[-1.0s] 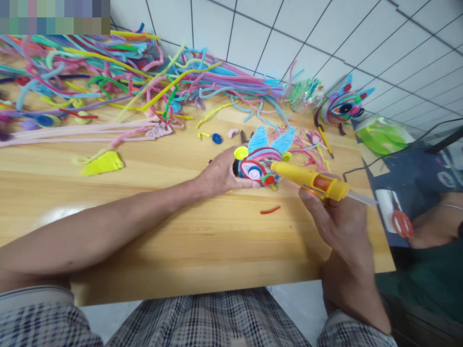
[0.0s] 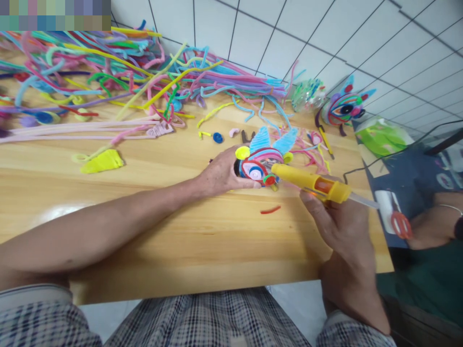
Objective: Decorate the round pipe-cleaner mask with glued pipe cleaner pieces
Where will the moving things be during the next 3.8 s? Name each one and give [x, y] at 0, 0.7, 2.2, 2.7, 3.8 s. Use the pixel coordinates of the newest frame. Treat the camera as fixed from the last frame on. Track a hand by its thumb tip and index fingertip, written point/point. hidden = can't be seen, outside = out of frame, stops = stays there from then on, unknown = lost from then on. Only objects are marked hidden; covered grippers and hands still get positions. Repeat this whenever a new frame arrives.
yellow hot glue gun: [318, 185] [316, 183] [318, 182] [319, 180] [433, 171]
right hand: [298, 193]/[300, 184] [296, 191]/[298, 182] [297, 191]/[300, 181] [300, 189]/[301, 184] [375, 174]/[353, 181]

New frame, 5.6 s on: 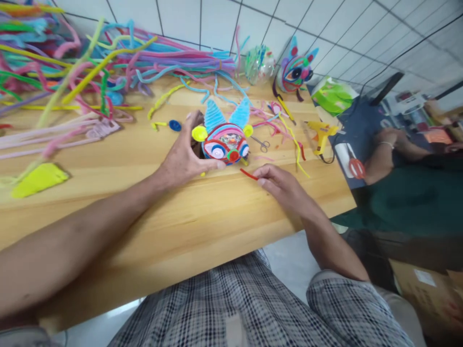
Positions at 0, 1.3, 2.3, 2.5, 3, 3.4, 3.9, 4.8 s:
short red pipe cleaner piece: [250, 174] [240, 172] [232, 137] [231, 138] [230, 137] stops
right hand: [251, 179]/[253, 181] [247, 170]/[240, 170] [240, 132]/[239, 139] [240, 134]/[237, 140] [238, 135]/[234, 140] [241, 135]/[232, 137] [245, 137]/[231, 139] [245, 138]/[233, 140]

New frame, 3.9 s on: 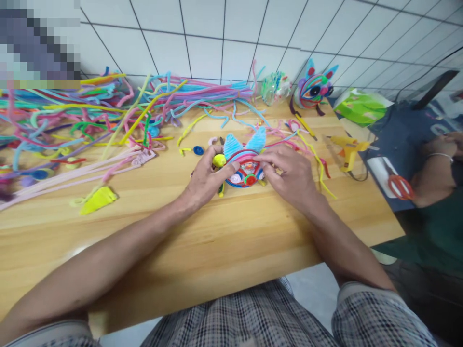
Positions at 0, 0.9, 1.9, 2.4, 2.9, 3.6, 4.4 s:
right hand: [264, 160]/[250, 162] [264, 161]/[252, 163] [258, 162]/[253, 168] [257, 164]/[253, 169] [259, 162]/[253, 169] [262, 164]/[246, 165] [259, 169]/[241, 164]

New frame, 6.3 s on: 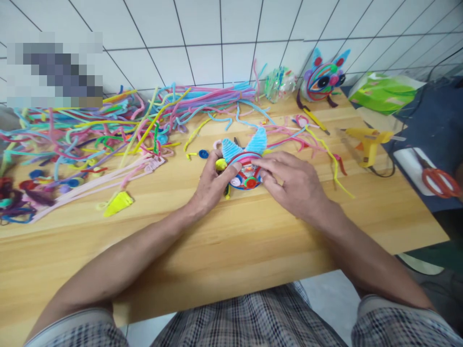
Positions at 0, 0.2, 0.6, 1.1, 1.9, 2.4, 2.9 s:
left hand: [246, 161]/[231, 158] [244, 161]/[231, 157] [241, 158]/[231, 157] [249, 161]/[231, 157] [241, 158]/[235, 153] [246, 195]/[222, 137] [228, 170]/[225, 145]
right hand: [265, 171]/[245, 165] [260, 174]/[242, 167] [259, 173]/[242, 164] [263, 171]/[247, 160] [264, 166]/[248, 161] [280, 161]/[269, 155] [252, 182]/[242, 162]

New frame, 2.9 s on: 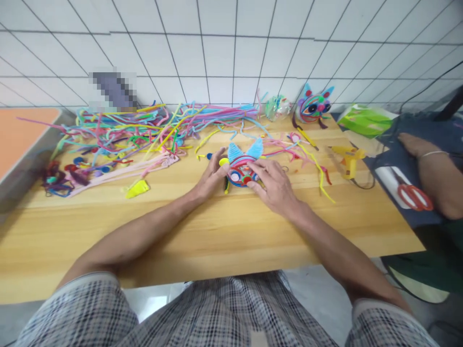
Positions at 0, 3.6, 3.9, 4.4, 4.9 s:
short pale pink pipe cleaner piece: hidden hidden hidden [301, 167] [275, 195]
left hand: [230, 168]/[229, 150] [274, 240]/[271, 244] [271, 228]/[273, 234] [271, 224]/[269, 228] [268, 202]/[261, 213]
right hand: [249, 181]/[242, 164] [330, 97]/[340, 105] [325, 149]/[321, 149] [316, 164]/[314, 167] [287, 195]/[283, 198]

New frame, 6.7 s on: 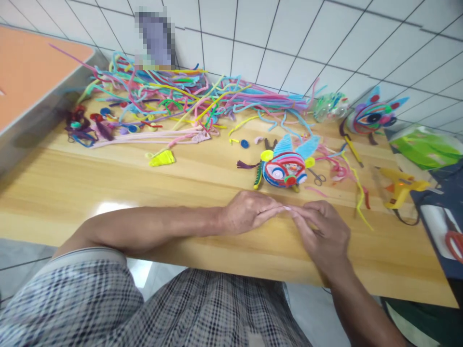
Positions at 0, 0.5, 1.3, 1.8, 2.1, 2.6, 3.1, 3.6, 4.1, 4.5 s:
yellow hot glue gun: [402, 183] [402, 183] [402, 183] [402, 183] [402, 183] [412, 179] [417, 169] [320, 155] [308, 151] [313, 153]
left hand: [282, 212]/[286, 212] [282, 209]/[277, 213] [278, 211]/[279, 212] [273, 208]/[274, 210] [275, 214]/[274, 206] [273, 185]/[256, 147] [274, 190]/[270, 142] [279, 189]/[276, 156] stops
right hand: [294, 207]/[283, 207] [285, 208]/[277, 208] [284, 207]/[279, 210] [343, 206]/[343, 206] unknown

